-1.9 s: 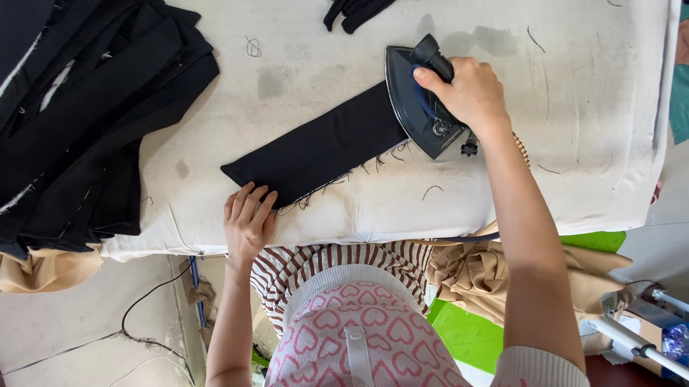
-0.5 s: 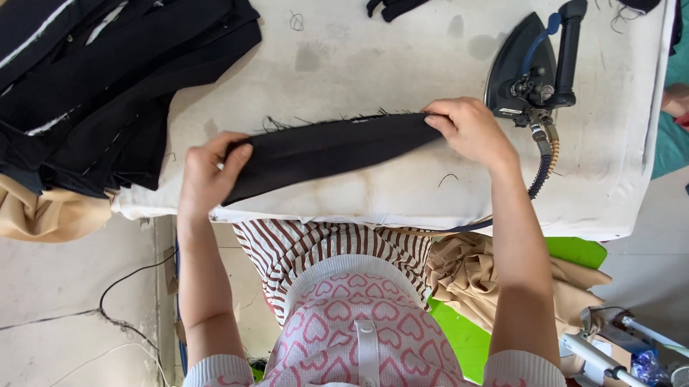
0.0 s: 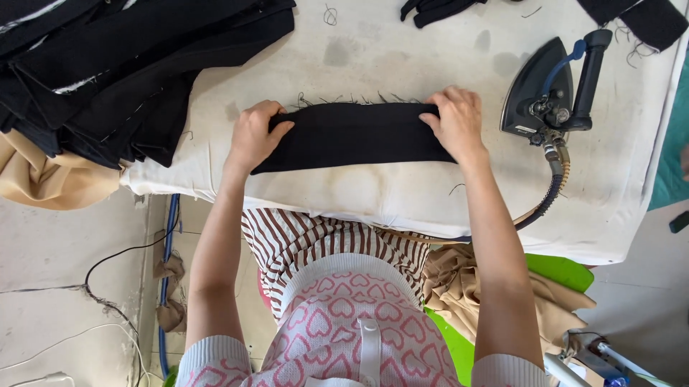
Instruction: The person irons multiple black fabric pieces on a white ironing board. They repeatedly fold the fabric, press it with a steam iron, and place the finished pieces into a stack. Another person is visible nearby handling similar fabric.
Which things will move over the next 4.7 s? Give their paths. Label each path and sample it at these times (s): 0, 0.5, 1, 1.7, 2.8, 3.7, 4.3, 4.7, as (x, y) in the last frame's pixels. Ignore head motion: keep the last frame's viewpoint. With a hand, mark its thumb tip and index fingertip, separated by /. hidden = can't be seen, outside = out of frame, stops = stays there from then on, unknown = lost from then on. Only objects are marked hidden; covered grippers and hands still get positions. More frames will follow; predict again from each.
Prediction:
black fabric collar piece: (353, 135) (370, 147) (342, 213) (377, 187) (360, 145) stops
left hand: (288, 123)/(285, 115) (328, 194)/(338, 185) (354, 228)/(368, 168) (322, 192)/(321, 176) (296, 160)/(289, 133) (390, 168)/(396, 141) (418, 164)/(426, 133) (420, 168)/(424, 132)
right hand: (422, 115)/(427, 104) (351, 160)/(344, 169) (384, 232)/(380, 236) (424, 181)/(419, 175) (430, 129)/(431, 136) (433, 157)/(426, 137) (435, 165)/(430, 133) (575, 60)/(603, 61)

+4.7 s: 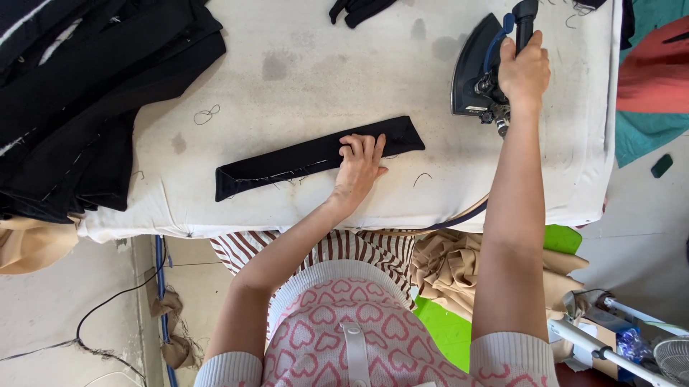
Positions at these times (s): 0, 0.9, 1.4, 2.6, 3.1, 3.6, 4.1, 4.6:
dark steam iron: (490, 70) (417, 131) stops
left hand: (385, 168)/(382, 133) (322, 166)/(322, 147) (227, 158)/(234, 162) (220, 176)/(235, 168) (211, 174)/(232, 164) (205, 176)/(230, 163) stops
right hand: (512, 39)/(539, 35) (414, 119)/(442, 133) (427, 121)/(454, 129) (425, 122)/(441, 123) (422, 115)/(437, 119) stops

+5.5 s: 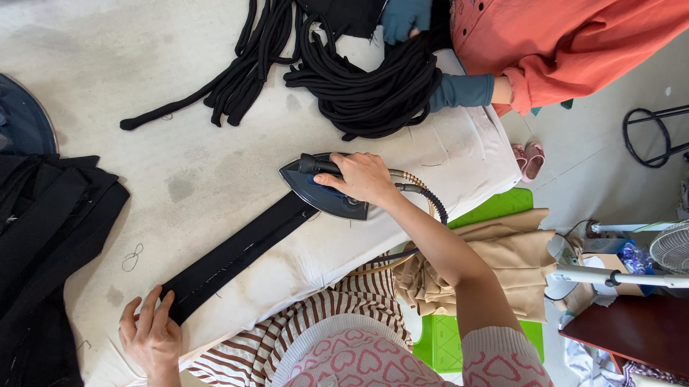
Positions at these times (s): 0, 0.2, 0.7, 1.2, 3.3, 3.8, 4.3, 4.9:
dark steam iron: (325, 184) (325, 183) (322, 186) (296, 196) (170, 269) (173, 269) (167, 276) (166, 290)
black fabric collar piece: (248, 245) (248, 245) (249, 245) (244, 250) (264, 228) stops
right hand: (315, 178)/(339, 168) (315, 178)/(339, 168) (309, 183)/(328, 171) (287, 193)/(314, 185) (130, 322)/(172, 287) (135, 319)/(176, 285) (131, 324)/(178, 291) (140, 315)/(185, 279)

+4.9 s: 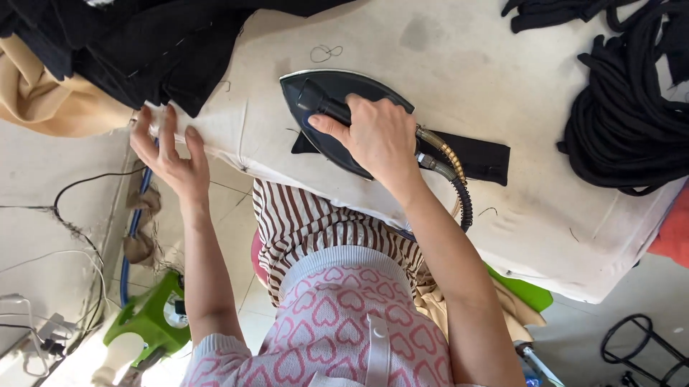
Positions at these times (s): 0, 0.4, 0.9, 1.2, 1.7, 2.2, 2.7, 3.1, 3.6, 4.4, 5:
dark steam iron: (342, 118) (344, 118) (403, 136) (458, 154) (520, 177) (551, 160) (552, 162) (549, 164) (551, 167) (574, 168) (574, 169)
black fabric collar piece: (428, 151) (428, 151) (428, 151) (428, 151) (428, 151) (414, 147) (424, 126) outside outside stops
black fabric collar piece: hidden hidden hidden hidden hidden hidden outside outside outside (688, 5) outside
left hand: (191, 127)/(173, 107) (190, 123)/(174, 103) (186, 120)/(175, 102) (188, 124)/(175, 106) (191, 128)/(188, 109) (340, 127)/(324, 106) (387, 87)/(368, 85) outside (395, 50)/(409, 28) (645, 61)/(649, 73) outside
right hand: (311, 118)/(357, 124) (329, 126)/(363, 110) (402, 129)/(429, 134) (470, 140)/(483, 164) (543, 158)/(550, 194) (598, 140)/(583, 161) (598, 142)/(576, 167) (595, 142)/(575, 165) (589, 144)/(579, 159) stops

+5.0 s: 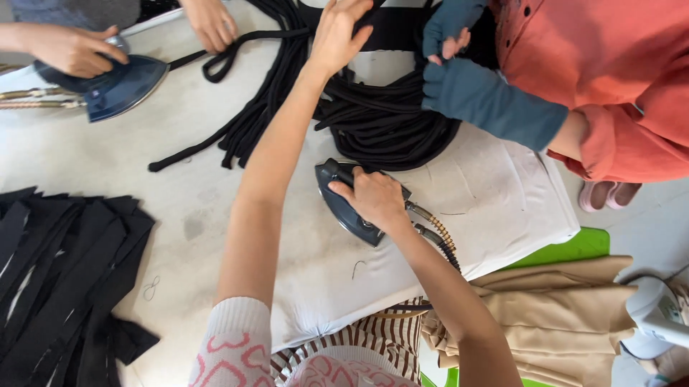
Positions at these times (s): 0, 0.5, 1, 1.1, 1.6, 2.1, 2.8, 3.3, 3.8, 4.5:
dark steam iron: (355, 199) (356, 199) (360, 194) (359, 194) (357, 195) (357, 195) (345, 186) (310, 180) (281, 210) (232, 249)
black fabric collar piece: (361, 13) (228, 188) (217, 240) (228, 236) (238, 226) (238, 231) (230, 253) (223, 262) (209, 266) (206, 271)
left hand: (369, 26)/(371, 3) (211, 269)/(214, 260) (239, 242)/(238, 230) (255, 204)/(242, 185) (288, 187)/(270, 171) (289, 190)/(287, 192) (277, 269)/(264, 237) (196, 315)/(174, 297) (187, 315)/(170, 315) (166, 345)/(156, 339)
right hand: (332, 183)/(361, 184) (333, 183)/(359, 182) (339, 179)/(366, 177) (338, 178)/(365, 181) (335, 178)/(368, 184) (332, 178)/(362, 189) (338, 168)/(350, 181) (281, 164)/(317, 170) (247, 213)/(277, 194) (200, 258)/(228, 246)

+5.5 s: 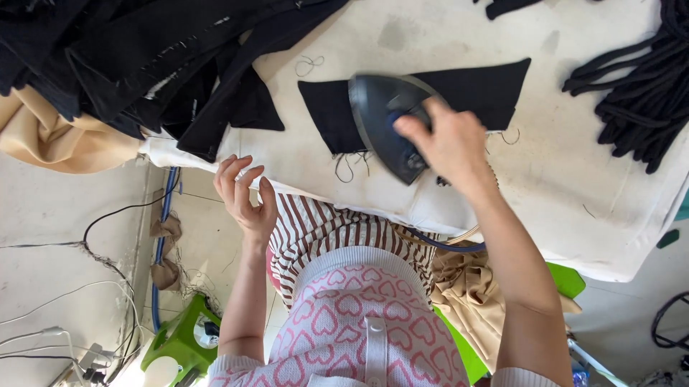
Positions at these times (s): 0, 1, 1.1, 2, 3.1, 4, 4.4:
dark steam iron: (396, 125) (575, 138) (581, 139) stops
black fabric collar piece: (420, 105) (438, 111) (437, 111) (454, 142) (411, 177) (419, 143) (431, 144)
left hand: (261, 176)/(263, 169) (367, 146)/(364, 142) (367, 141)/(362, 141) (399, 192)/(399, 197) (375, 155)/(376, 133) (365, 115)/(372, 109) (419, 144)/(435, 139)
right hand: (395, 122)/(421, 115) (625, 110)/(628, 122) (633, 111)/(640, 119) (447, 168)/(430, 154) (450, 167)/(449, 150) (475, 138)/(471, 134) (485, 150)/(476, 138)

